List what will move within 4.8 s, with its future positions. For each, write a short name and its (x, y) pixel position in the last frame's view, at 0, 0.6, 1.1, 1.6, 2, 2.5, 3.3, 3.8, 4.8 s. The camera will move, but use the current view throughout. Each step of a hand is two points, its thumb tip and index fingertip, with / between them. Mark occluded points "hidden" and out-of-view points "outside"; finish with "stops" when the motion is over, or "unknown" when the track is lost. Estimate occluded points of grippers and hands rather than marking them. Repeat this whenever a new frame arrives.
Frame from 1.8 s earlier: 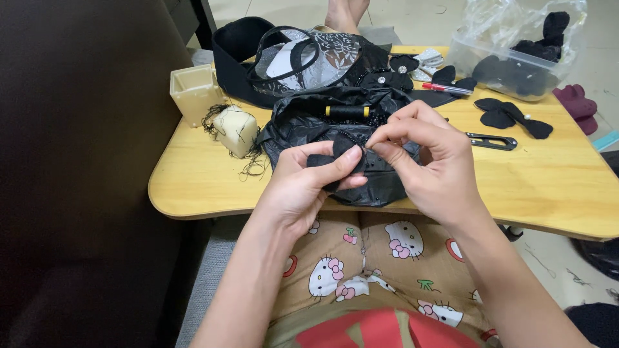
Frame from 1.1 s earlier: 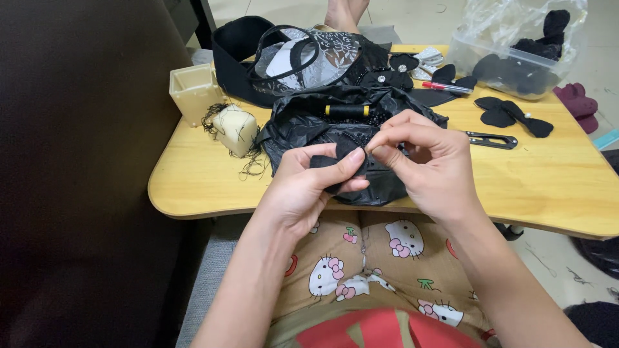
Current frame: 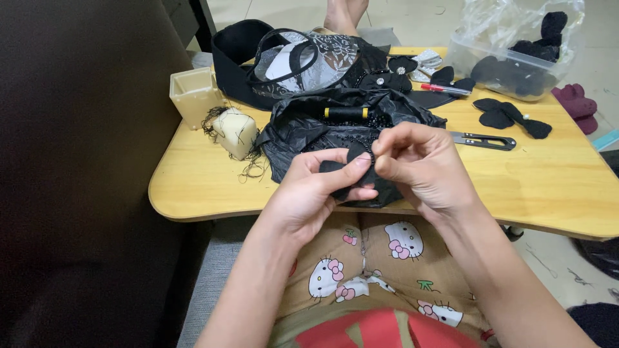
black fabric bow with rhinestone: (348, 168) (280, 159) (306, 163) (326, 164) (327, 165) (330, 165) (350, 138) (389, 164) (268, 148)
sewing needle with black thread: (372, 158) hidden hidden (358, 152) (356, 155) (358, 160) (370, 136) (397, 144) (363, 148)
left hand: (366, 158)/(367, 165) (300, 151)/(288, 145) (320, 145)/(329, 149) (343, 154)/(342, 164) (347, 157)/(348, 167) (354, 158)/(353, 168) (365, 140)/(364, 135) (375, 162)/(359, 149) (282, 142)/(279, 138)
right hand: (368, 165)/(377, 151) (457, 91)/(460, 103) (427, 105)/(426, 118) (366, 140)/(366, 144) (366, 140)/(366, 146) (364, 147)/(363, 151) (373, 139)/(376, 150) (407, 145)/(406, 155) (378, 150)/(377, 158)

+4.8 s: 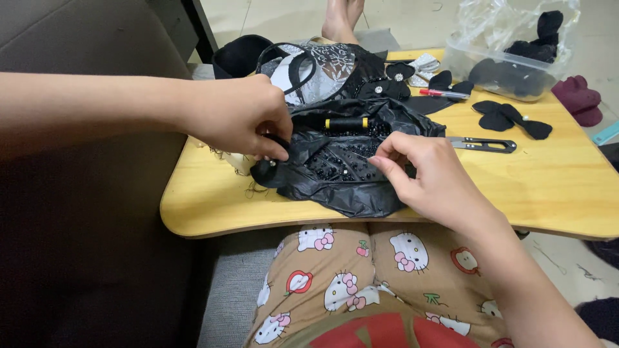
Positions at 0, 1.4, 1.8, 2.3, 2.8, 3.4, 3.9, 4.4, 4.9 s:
black fabric bow with rhinestone: (272, 162) (276, 158) (265, 159) (292, 166) (300, 154) (318, 160) (325, 168) (324, 168) (325, 178)
sewing needle with black thread: (366, 158) (408, 139) (396, 138) (422, 138) (427, 148) (426, 135) (341, 143) (376, 145) (333, 154)
left hand: (286, 157)/(283, 152) (288, 154)/(277, 149) (278, 153)/(264, 144) (302, 159)/(281, 164) (309, 140)/(293, 150) (321, 151)/(322, 144) (322, 158)/(325, 158) (320, 156)/(322, 156) (325, 169)/(329, 167)
right hand: (380, 159)/(380, 167) (422, 145)/(424, 151) (408, 143)/(414, 152) (436, 143)/(446, 153) (443, 154)/(447, 162) (434, 138)/(441, 147) (349, 147)/(346, 154) (387, 152)/(383, 160) (346, 156)/(339, 163)

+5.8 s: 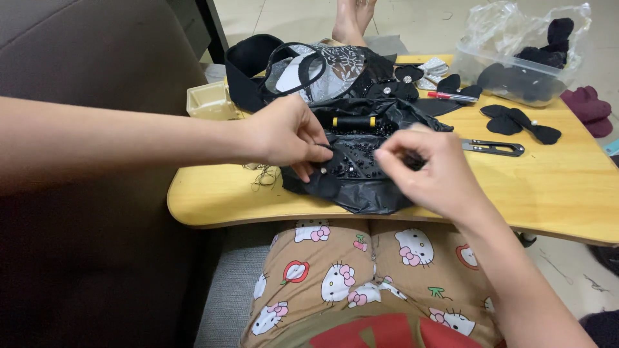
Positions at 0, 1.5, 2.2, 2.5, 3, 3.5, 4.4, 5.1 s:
black fabric bow with rhinestone: (323, 171) (326, 179) (320, 181) (319, 158) (324, 147) (330, 155) (322, 173) (355, 133)
sewing needle with black thread: (373, 151) (343, 162) (352, 151) (351, 138) (359, 129) (363, 132) (380, 139) (508, 97)
left hand: (327, 156)/(328, 158) (336, 159)/(336, 162) (335, 165)/(333, 166) (334, 141)/(332, 142) (341, 132)/(334, 136) (347, 139)/(338, 142) (335, 156)/(333, 158) (366, 114)/(362, 118)
right hand: (382, 154)/(377, 160) (351, 173)/(337, 188) (362, 151)/(376, 178) (366, 142)/(378, 169) (370, 131)/(391, 156) (376, 131)/(395, 159) (391, 139)/(392, 164) (501, 98)/(478, 107)

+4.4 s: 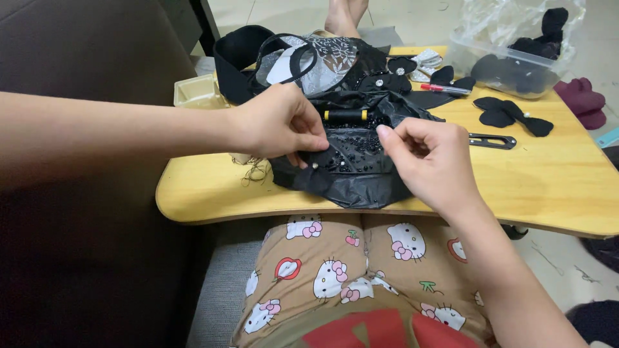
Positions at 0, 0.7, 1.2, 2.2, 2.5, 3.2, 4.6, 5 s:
black fabric bow with rhinestone: (314, 166) (347, 124) (329, 139) (323, 177) (312, 185) (302, 194) (293, 198) (299, 197)
sewing needle with black thread: (373, 130) (506, 85) (496, 94) (474, 101) (463, 96) (369, 151) (383, 140) (383, 153)
left hand: (327, 148)/(325, 151) (358, 104)/(355, 109) (338, 116)/(333, 124) (315, 165)/(314, 154) (308, 168)/(308, 158) (306, 169)/(323, 160) (378, 184)/(371, 186) (332, 140)/(339, 137)
right hand: (384, 129)/(386, 156) (498, 86)/(474, 95) (492, 96)/(471, 106) (469, 98)/(464, 117) (460, 98)/(451, 109) (385, 162)/(379, 153) (394, 150)/(392, 141) (398, 162)/(393, 156)

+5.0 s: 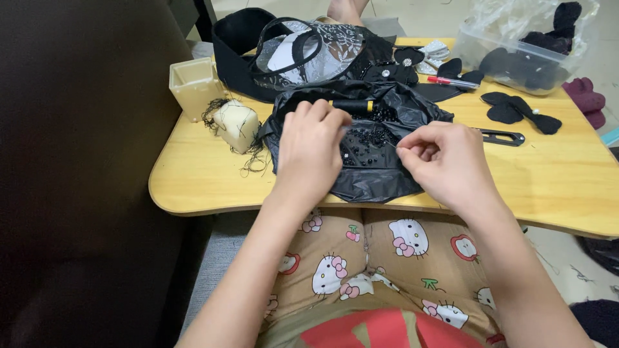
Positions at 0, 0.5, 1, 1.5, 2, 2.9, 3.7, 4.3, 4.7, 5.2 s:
black fabric bow with rhinestone: (303, 188) (311, 187) (310, 188) (304, 205) (349, 229) stops
sewing needle with black thread: (391, 144) (389, 148) (386, 143) (377, 124) (370, 141) (358, 167) (345, 165) (351, 164) (353, 163) (356, 163)
left hand: (340, 129)/(347, 126) (314, 130)/(319, 132) (312, 137)/(317, 135) (324, 157)/(320, 165) (321, 175)/(314, 181) (343, 186)/(341, 183) (328, 158)/(332, 166) (322, 176)/(320, 151) (323, 178)/(321, 155) (323, 178)/(321, 158)
right hand: (405, 154)/(401, 148) (404, 158)/(398, 153) (402, 153)/(394, 146) (378, 126)/(372, 131) (371, 105)/(369, 106) (371, 170)/(362, 165) (362, 166)/(349, 165) (361, 168)/(357, 168) (367, 167)/(361, 168) (368, 170)/(363, 169)

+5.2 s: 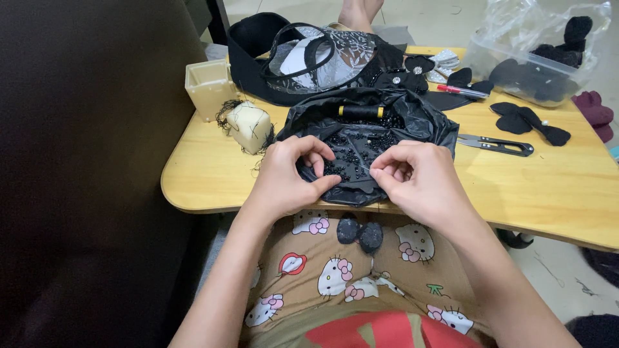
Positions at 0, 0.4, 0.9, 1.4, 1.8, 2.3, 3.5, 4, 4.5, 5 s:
sewing needle with black thread: (367, 168) (364, 169) (360, 168) (382, 160) (378, 163) (374, 163) (368, 166) (348, 164) (357, 169) (355, 168)
left hand: (334, 182)/(332, 161) (333, 181)/(332, 163) (333, 182)/(332, 163) (334, 181)/(333, 163) (334, 182)/(333, 163) (333, 182)/(333, 164) (333, 183)/(328, 152) (335, 189)/(320, 141) (334, 189)/(329, 148) (336, 189)/(339, 179)
right hand: (378, 175)/(373, 173) (376, 175)/(369, 172) (373, 171)/(366, 167) (394, 164)/(388, 157) (392, 168)/(384, 162) (386, 170)/(378, 160) (380, 168)/(374, 164) (358, 166)/(354, 164) (371, 171)/(363, 170) (372, 173)/(365, 171)

